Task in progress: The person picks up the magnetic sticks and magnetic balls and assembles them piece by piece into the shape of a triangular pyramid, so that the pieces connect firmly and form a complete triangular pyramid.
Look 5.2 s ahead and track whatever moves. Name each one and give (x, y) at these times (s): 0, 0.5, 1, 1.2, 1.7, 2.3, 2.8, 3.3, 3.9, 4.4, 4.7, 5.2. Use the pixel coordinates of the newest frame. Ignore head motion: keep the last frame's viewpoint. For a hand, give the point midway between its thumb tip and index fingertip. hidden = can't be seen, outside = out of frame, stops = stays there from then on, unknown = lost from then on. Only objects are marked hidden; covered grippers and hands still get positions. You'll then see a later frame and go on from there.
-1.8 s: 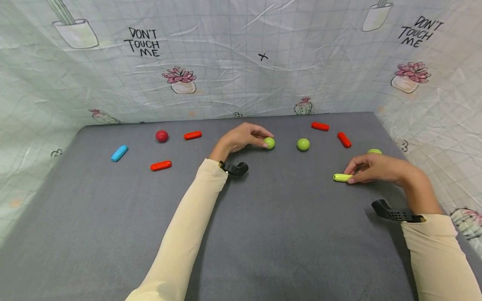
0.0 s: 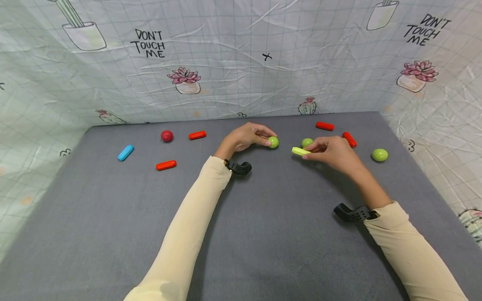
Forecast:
lime green magnetic stick: (302, 152) (297, 151) (293, 154) (291, 157) (282, 166) (271, 174) (268, 172) (266, 172) (263, 174) stops
green magnetic ball: (273, 142) (273, 144) (273, 146) (271, 146) (257, 157) (246, 168) (251, 169) (250, 171) (247, 175) stops
left hand: (272, 141) (273, 143) (272, 146) (272, 146) (257, 157) (246, 168) (250, 170) (249, 171) (247, 176) (202, 155) (166, 157) (160, 162)
right hand: (303, 155) (298, 154) (295, 157) (292, 160) (283, 169) (272, 177) (269, 176) (268, 175) stops

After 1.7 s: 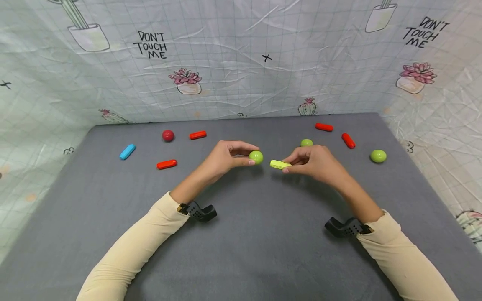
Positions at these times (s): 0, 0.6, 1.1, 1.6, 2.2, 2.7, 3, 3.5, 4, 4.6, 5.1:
lime green magnetic stick: (281, 166) (270, 173) (267, 172) (265, 172) (262, 174) stops
green magnetic ball: (256, 157) (246, 167) (250, 169) (249, 171) (247, 175) stops
red magnetic stick: (167, 164) (167, 164) (167, 164) (167, 164) (167, 164) (167, 164) (167, 164) (167, 164) (168, 164) (171, 163) (210, 161)
left hand: (256, 157) (246, 168) (249, 170) (249, 170) (247, 175) (202, 154) (167, 156) (161, 161) (162, 165) (166, 162) (204, 159)
right hand: (282, 169) (271, 177) (268, 176) stops

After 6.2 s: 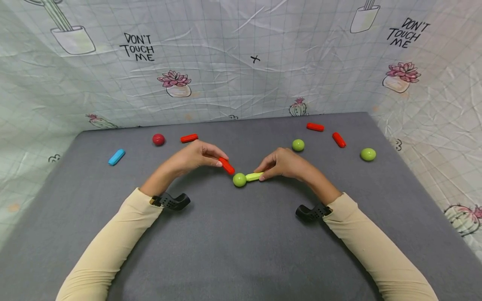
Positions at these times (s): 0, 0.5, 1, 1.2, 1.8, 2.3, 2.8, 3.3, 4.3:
lime green magnetic stick: (255, 176) (255, 177) (254, 176) (253, 175) (251, 168) stops
green magnetic ball: (240, 180) (239, 180) (238, 178) (238, 176) (236, 165) (236, 165) stops
red magnetic stick: (227, 166) (230, 167) (239, 162) (242, 161) (245, 156) (247, 154) stops
left hand: (223, 163) (227, 162) (237, 155) (241, 156) (238, 163) (236, 164) (239, 166) (239, 167) (240, 162)
right hand: (256, 177) (256, 177) (256, 176) (255, 176) (252, 169) stops

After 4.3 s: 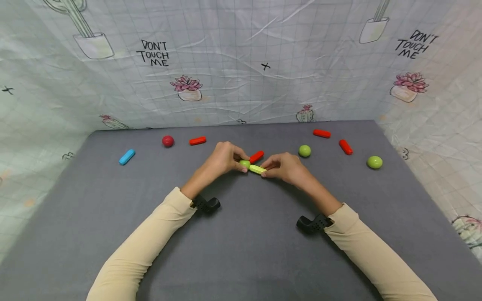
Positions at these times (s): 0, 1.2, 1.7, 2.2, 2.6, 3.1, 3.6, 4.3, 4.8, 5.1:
lime green magnetic stick: (258, 170) (265, 158) stops
green magnetic ball: (244, 165) (253, 152) stops
red magnetic stick: (256, 156) (264, 146) stops
green magnetic ball: (304, 151) (301, 151) (301, 152) (300, 153) (294, 153) (286, 157) (280, 159) stops
left hand: (248, 165) (255, 152) stops
right hand: (260, 171) (297, 152) (298, 153) (297, 153) (292, 153) (283, 157) (277, 159) stops

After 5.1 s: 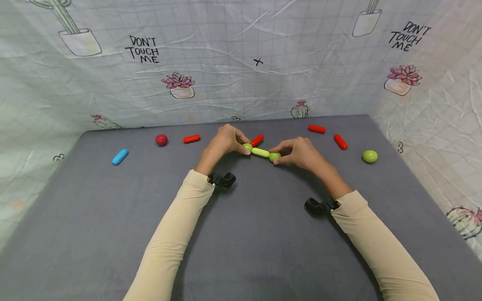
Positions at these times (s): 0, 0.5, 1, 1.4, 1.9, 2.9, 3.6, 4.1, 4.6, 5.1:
lime green magnetic stick: (261, 152) (261, 153) (260, 159) (260, 158) (255, 159) stops
green magnetic ball: (246, 148) (246, 150) (246, 162) (247, 164) (245, 169) stops
red magnetic stick: (258, 140) (256, 141) (249, 150) (247, 152) (243, 156) (241, 159) stops
green magnetic ball: (275, 156) (275, 157) (275, 156) (271, 151) (263, 149) (260, 149) stops
red magnetic stick: (192, 139) (192, 139) (192, 139) (192, 139) (192, 139) (195, 138) (219, 139) (233, 145) (240, 145) (245, 147)
left hand: (249, 148) (248, 151) (248, 165) (250, 168) (236, 158) (192, 137) (216, 138) (230, 144) (238, 144) (244, 146)
right hand: (271, 158) (271, 158) (271, 157) (268, 151) (261, 150) (258, 149) stops

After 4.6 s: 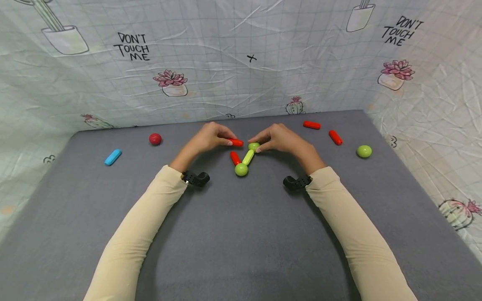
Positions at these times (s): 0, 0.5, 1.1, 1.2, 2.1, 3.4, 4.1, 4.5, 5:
lime green magnetic stick: (248, 157) (248, 158) (248, 158) (248, 158) (248, 158) (243, 153) (238, 149) (237, 151) (239, 155)
green magnetic ball: (241, 170) (241, 171) (241, 171) (241, 171) (241, 171) (233, 164) (224, 154) (221, 151) (225, 151)
red magnetic stick: (235, 158) (235, 159) (235, 159) (235, 159) (233, 160) (230, 152) (227, 143) (229, 141) (236, 144)
green magnetic ball: (254, 146) (254, 147) (254, 148) (254, 148) (253, 147) (251, 144) (250, 145) (251, 149) (254, 159)
red magnetic stick: (235, 143) (240, 145) (241, 147) (240, 147) (239, 149) (239, 141) (238, 140) (242, 141) (251, 147)
left hand: (233, 142) (239, 144) (239, 147) (239, 148) (237, 149) (230, 156) (226, 151) (225, 150) (229, 150)
right hand: (251, 147) (251, 148) (251, 148) (251, 148) (251, 148) (247, 144) (246, 144) (245, 150) (263, 148)

